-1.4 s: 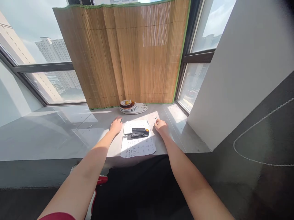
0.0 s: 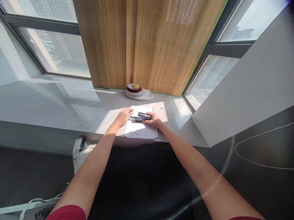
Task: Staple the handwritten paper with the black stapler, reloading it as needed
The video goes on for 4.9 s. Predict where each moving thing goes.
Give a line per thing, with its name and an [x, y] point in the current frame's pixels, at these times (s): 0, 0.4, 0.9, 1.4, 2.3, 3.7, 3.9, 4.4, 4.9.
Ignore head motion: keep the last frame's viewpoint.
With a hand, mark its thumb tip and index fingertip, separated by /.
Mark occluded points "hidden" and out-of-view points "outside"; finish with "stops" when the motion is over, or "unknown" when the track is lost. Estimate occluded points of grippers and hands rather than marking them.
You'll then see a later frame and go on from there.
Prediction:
black stapler: [143, 117] [144, 117] [144, 117] [143, 117] [144, 118] [143, 117] [143, 117] [162, 115] [161, 116]
left hand: [132, 113]/[135, 111] [134, 118]/[137, 118] [134, 118]/[136, 118] [130, 110]/[131, 109] [130, 115]/[133, 115] [132, 119]/[132, 113] [136, 122]/[137, 111] [140, 121]/[141, 119] [156, 130]/[154, 126]
right hand: [143, 121]/[145, 118] [142, 121]/[145, 118] [142, 121]/[145, 118] [142, 120]/[145, 118] [143, 121]/[145, 118] [142, 120]/[146, 118] [142, 120]/[146, 118] [161, 115]/[160, 111] [159, 117]/[159, 113]

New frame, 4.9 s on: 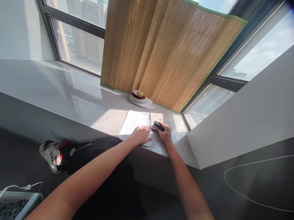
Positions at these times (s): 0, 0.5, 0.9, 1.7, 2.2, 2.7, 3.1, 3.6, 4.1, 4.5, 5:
black stapler: [158, 126] [158, 127] [157, 125] [155, 118] [155, 117] [155, 118] [154, 118] [153, 117] stops
left hand: [151, 139]/[150, 134] [151, 139]/[151, 132] [152, 143]/[154, 136] [154, 145]/[155, 137] [154, 145]/[155, 137] [154, 145]/[155, 138] [154, 145]/[155, 138] [154, 145]/[155, 138] [153, 139]/[152, 134] [147, 118]/[149, 115] [147, 119]/[148, 118]
right hand: [156, 127]/[157, 123] [157, 128]/[157, 122] [157, 127]/[155, 120] [157, 120]/[154, 114] [157, 120]/[154, 114] [157, 120]/[154, 114] [157, 122]/[153, 115] [153, 120]/[152, 117] [153, 112]/[154, 117] stops

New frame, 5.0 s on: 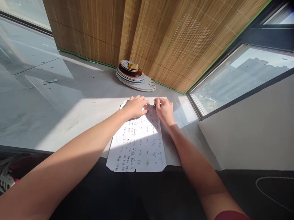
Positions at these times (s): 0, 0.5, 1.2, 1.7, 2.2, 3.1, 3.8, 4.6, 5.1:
black stapler: [156, 102] [154, 104] [153, 104] [155, 102] [175, 98] [140, 106] stops
handwritten paper: [138, 136] [138, 136] [138, 136] [138, 136] [138, 138] [159, 137] [139, 137] [90, 138] [121, 136]
left hand: [147, 110]/[148, 107] [147, 111]/[148, 109] [146, 110]/[149, 111] [146, 110]/[148, 106] [146, 109]/[147, 107] [123, 77]/[114, 90] [192, 107]/[183, 131] [174, 131]/[179, 148] [182, 136]/[195, 154]
right hand: [157, 98]/[153, 104] [156, 98]/[152, 102] [155, 99]/[152, 104] [153, 100]/[152, 102] [169, 99]/[170, 99] [172, 107]/[167, 109] unknown

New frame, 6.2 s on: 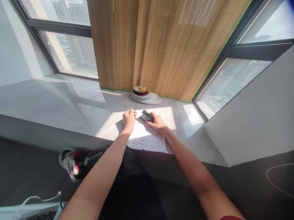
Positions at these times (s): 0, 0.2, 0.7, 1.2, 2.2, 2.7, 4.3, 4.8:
black stapler: [147, 117] [148, 117] [149, 118] [149, 118] [147, 115] [152, 111] [150, 116] [150, 116]
left hand: [134, 110]/[136, 113] [134, 112]/[136, 115] [133, 112]/[137, 114] [130, 111]/[134, 112] [126, 109]/[133, 106] [130, 112]/[128, 104] [141, 105]/[141, 105] [129, 108]/[130, 107]
right hand: [146, 121]/[148, 118] [148, 120]/[148, 117] [157, 116]/[153, 115] [155, 118]/[150, 116] [151, 116]/[145, 115] [152, 113]/[154, 112] [167, 108]/[166, 109] [166, 113]/[166, 113]

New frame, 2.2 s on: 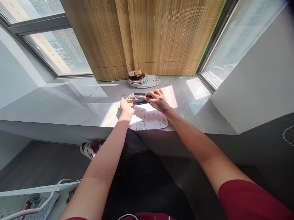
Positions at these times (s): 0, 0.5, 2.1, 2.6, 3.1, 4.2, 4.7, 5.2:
black stapler: [142, 98] [148, 93] [148, 99] stops
left hand: [122, 97]/[129, 93] [126, 99]/[124, 92] [136, 90]/[136, 89] [127, 96]/[127, 95] [127, 97]/[128, 96] [137, 94]/[139, 94] [139, 101]/[140, 101] [138, 102]/[138, 101]
right hand: [148, 99]/[142, 99] [150, 96]/[151, 94] [164, 87]/[164, 88] [166, 94]/[166, 93] [170, 79]/[164, 82] [157, 84]/[151, 88] [146, 93]/[147, 93] [145, 101]/[144, 97]

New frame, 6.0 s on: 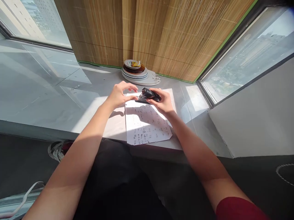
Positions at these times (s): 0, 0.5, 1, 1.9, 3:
black stapler: [149, 96] [166, 98] [164, 99] [159, 97] [155, 95]
handwritten paper: [146, 121] [139, 119] [136, 119] stops
left hand: [137, 97]/[138, 93] [142, 110]/[146, 108] [150, 114]/[154, 106] [152, 118]/[153, 108] [155, 122]/[156, 112]
right hand: [146, 100]/[146, 92] [163, 100]/[163, 96] [160, 102]/[159, 98] [156, 100]/[153, 92] [156, 95]/[151, 90]

